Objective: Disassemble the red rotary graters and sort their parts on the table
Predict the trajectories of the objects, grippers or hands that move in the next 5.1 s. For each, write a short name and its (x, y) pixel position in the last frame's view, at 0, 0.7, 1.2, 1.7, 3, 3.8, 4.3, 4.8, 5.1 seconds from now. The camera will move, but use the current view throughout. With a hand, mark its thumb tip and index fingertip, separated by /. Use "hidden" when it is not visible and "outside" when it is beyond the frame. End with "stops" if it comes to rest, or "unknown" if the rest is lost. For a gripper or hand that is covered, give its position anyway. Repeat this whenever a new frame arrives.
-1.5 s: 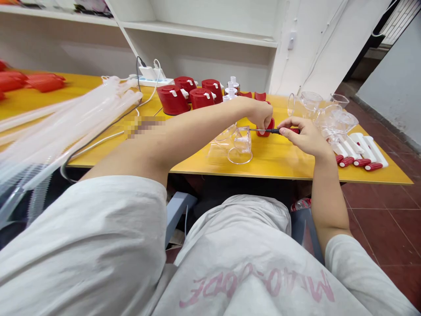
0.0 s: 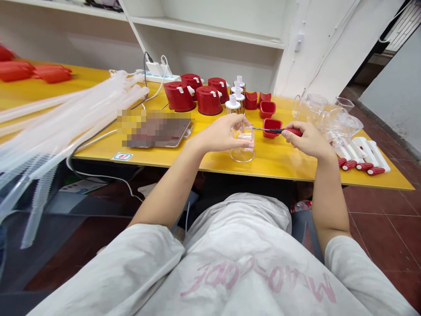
right hand: (277, 131)/(284, 136) (279, 129)/(285, 134) (278, 131)/(285, 134) (282, 128)/(289, 136) (285, 128)/(290, 137) (289, 124)/(290, 139) (289, 124)/(290, 139) (289, 125)/(290, 138) (279, 134)/(289, 135)

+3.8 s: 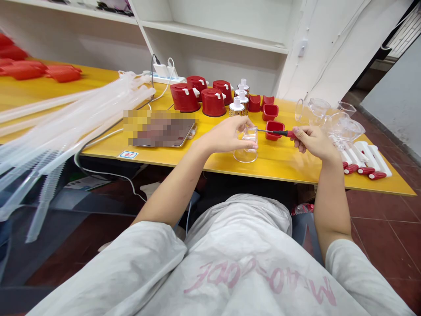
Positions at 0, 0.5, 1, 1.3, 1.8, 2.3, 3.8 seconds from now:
right hand: (292, 127)/(293, 141) (293, 126)/(293, 142) (292, 128)/(293, 141) (282, 137)/(292, 137) (286, 126)/(293, 132) (286, 130)/(291, 133) (289, 127)/(292, 138)

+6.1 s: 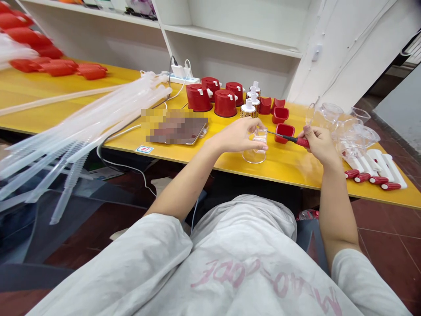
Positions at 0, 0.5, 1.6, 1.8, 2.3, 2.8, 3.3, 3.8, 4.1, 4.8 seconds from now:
right hand: (302, 123)/(302, 141) (294, 131)/(300, 139) (292, 137)/(298, 133) (291, 139)/(298, 134) (291, 137)/(294, 136) (291, 136)/(295, 138) (290, 138)/(295, 136) (291, 139)/(296, 137) (293, 132)/(300, 142) (291, 135)/(298, 141)

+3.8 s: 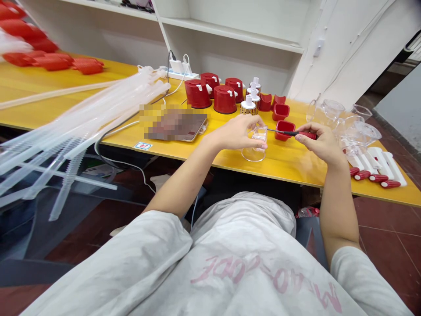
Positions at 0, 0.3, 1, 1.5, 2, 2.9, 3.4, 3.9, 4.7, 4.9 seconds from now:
right hand: (291, 137)/(296, 135) (293, 130)/(300, 140) (292, 133)/(298, 138) (291, 132)/(300, 142) (292, 135)/(297, 137) (293, 137)/(297, 132) (293, 139)/(301, 131) (292, 136)/(299, 134) (293, 133)/(302, 128) (293, 129)/(303, 124)

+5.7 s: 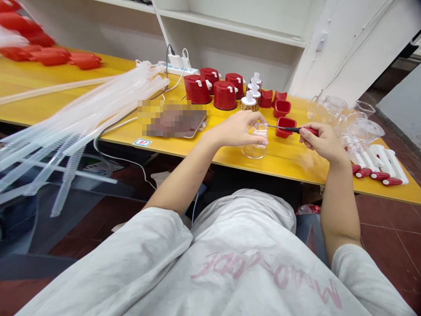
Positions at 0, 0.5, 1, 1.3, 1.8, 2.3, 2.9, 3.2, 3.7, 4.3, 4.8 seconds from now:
red and black screwdriver: (297, 130) (305, 123) (330, 129) (322, 132) (309, 134) (296, 128) (288, 134) (291, 131) stops
left hand: (265, 143)/(264, 128) (255, 135)/(260, 123) (244, 132)/(259, 122) (247, 138)/(260, 127) (253, 140)/(263, 129) (256, 138)/(262, 127) (256, 136)/(261, 127) (256, 136)/(262, 126) (261, 138)/(262, 127) (265, 139)/(262, 127) (265, 139)/(262, 127)
right hand: (294, 131)/(297, 135) (301, 130)/(306, 122) (327, 139)/(336, 124) (322, 140)/(327, 129) (307, 139)/(310, 131) (292, 132)/(301, 126) (285, 141)/(293, 135) (287, 138)/(296, 130) (290, 131)/(296, 125) stops

